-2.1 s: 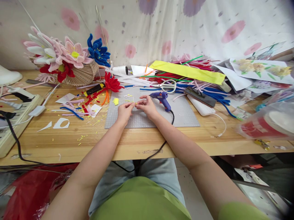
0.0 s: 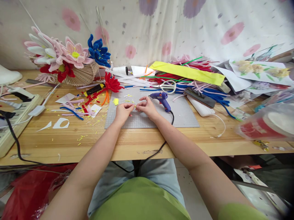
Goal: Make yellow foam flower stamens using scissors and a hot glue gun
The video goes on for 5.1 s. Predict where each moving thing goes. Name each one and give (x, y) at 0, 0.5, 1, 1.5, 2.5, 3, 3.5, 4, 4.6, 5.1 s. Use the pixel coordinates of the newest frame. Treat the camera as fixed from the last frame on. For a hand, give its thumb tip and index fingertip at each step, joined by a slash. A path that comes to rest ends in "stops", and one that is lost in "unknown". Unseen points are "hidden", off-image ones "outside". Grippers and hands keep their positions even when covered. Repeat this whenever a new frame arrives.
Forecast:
blue hot glue gun: (162, 98) (162, 98) (160, 95) (148, 102) (148, 102) (148, 103) (148, 102) (147, 103) (149, 103) (158, 96)
left hand: (136, 105)/(135, 105) (134, 105)/(132, 106) (131, 104)/(130, 105) (130, 105)/(129, 106) (131, 106)/(130, 106) (131, 105)/(130, 107) (131, 106)/(130, 106) (131, 106)/(130, 107) (130, 104)/(129, 106) (129, 102)/(127, 105)
right hand: (136, 107)/(140, 101) (157, 114)/(160, 113) (154, 99)/(156, 101) (143, 107)/(146, 109) (142, 108)/(145, 109) (142, 108)/(146, 109) (142, 108)/(146, 110) (142, 108)/(146, 110) (144, 108)/(148, 110) (152, 99)/(154, 102)

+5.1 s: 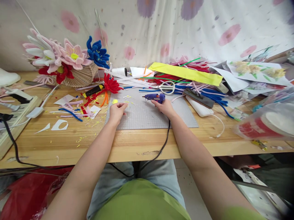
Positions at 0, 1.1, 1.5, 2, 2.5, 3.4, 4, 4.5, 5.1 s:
left hand: (129, 103)/(127, 106) (129, 103)/(127, 106) (130, 101)/(129, 106) (130, 103)/(128, 106) (132, 104)/(127, 110) (127, 106)/(129, 103) (124, 106)/(124, 98) (105, 97)/(106, 102) (113, 104)/(113, 97)
right hand: (151, 100)/(153, 103) (140, 102)/(143, 94) (130, 107)/(135, 101) (130, 110)/(134, 102) (128, 109)/(132, 103) (132, 109)/(134, 104) (136, 105)/(138, 101) (136, 105)/(137, 105) (137, 104)/(136, 104)

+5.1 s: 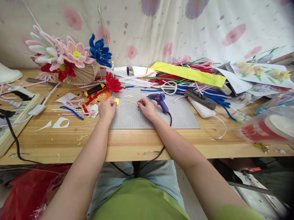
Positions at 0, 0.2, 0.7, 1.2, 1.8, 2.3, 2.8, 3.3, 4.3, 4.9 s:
blue hot glue gun: (160, 100) (160, 100) (160, 100) (160, 100) (160, 100) (160, 96) (148, 103) (148, 104) (148, 103) (162, 97)
left hand: (115, 103)/(114, 96) (113, 102)/(110, 95) (128, 110)/(131, 102) (123, 108)/(121, 106) (126, 107)/(126, 107) (128, 109)/(127, 103) (129, 109)/(127, 103) (128, 109)/(127, 104) (129, 109)/(127, 103) (127, 106)/(123, 101)
right hand: (138, 103)/(137, 104) (138, 103)/(138, 104) (139, 102)/(138, 102) (139, 103)/(139, 103) (163, 107)/(167, 104) (153, 100)/(154, 105) (143, 108)/(149, 113) (142, 109)/(150, 114) (144, 108)/(151, 113) (157, 100)/(162, 97)

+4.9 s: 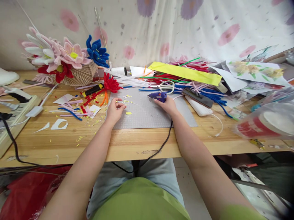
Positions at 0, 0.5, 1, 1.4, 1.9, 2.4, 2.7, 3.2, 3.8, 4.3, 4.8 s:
small yellow foam piece: (129, 113) (128, 113) (132, 111) (134, 110) (133, 109) (133, 108) (133, 108) (133, 107) (133, 108) (132, 109) (132, 112)
left hand: (125, 106)/(122, 101) (119, 103)/(115, 98) (120, 102)/(116, 98) (124, 104)/(120, 99) (130, 106)/(126, 101) (132, 107)/(127, 102) (132, 107)/(127, 102) (132, 108)/(127, 102) (132, 109)/(127, 102) (132, 109)/(126, 102) (130, 107)/(125, 102)
right hand: (155, 99)/(160, 96) (132, 114)/(128, 105) (135, 110)/(135, 103) (136, 109)/(137, 101) (135, 108)/(137, 102) (134, 108)/(138, 102) (134, 108)/(137, 102) (135, 108)/(137, 102) (134, 109)/(137, 102) (134, 109)/(137, 102) (134, 112)/(135, 102)

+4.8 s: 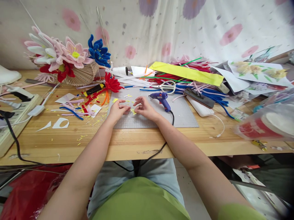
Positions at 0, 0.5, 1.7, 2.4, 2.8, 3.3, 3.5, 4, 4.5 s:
small yellow foam piece: (133, 112) (135, 114) (134, 105) (135, 106) (137, 105) (135, 105) (136, 105) (136, 105) (133, 104)

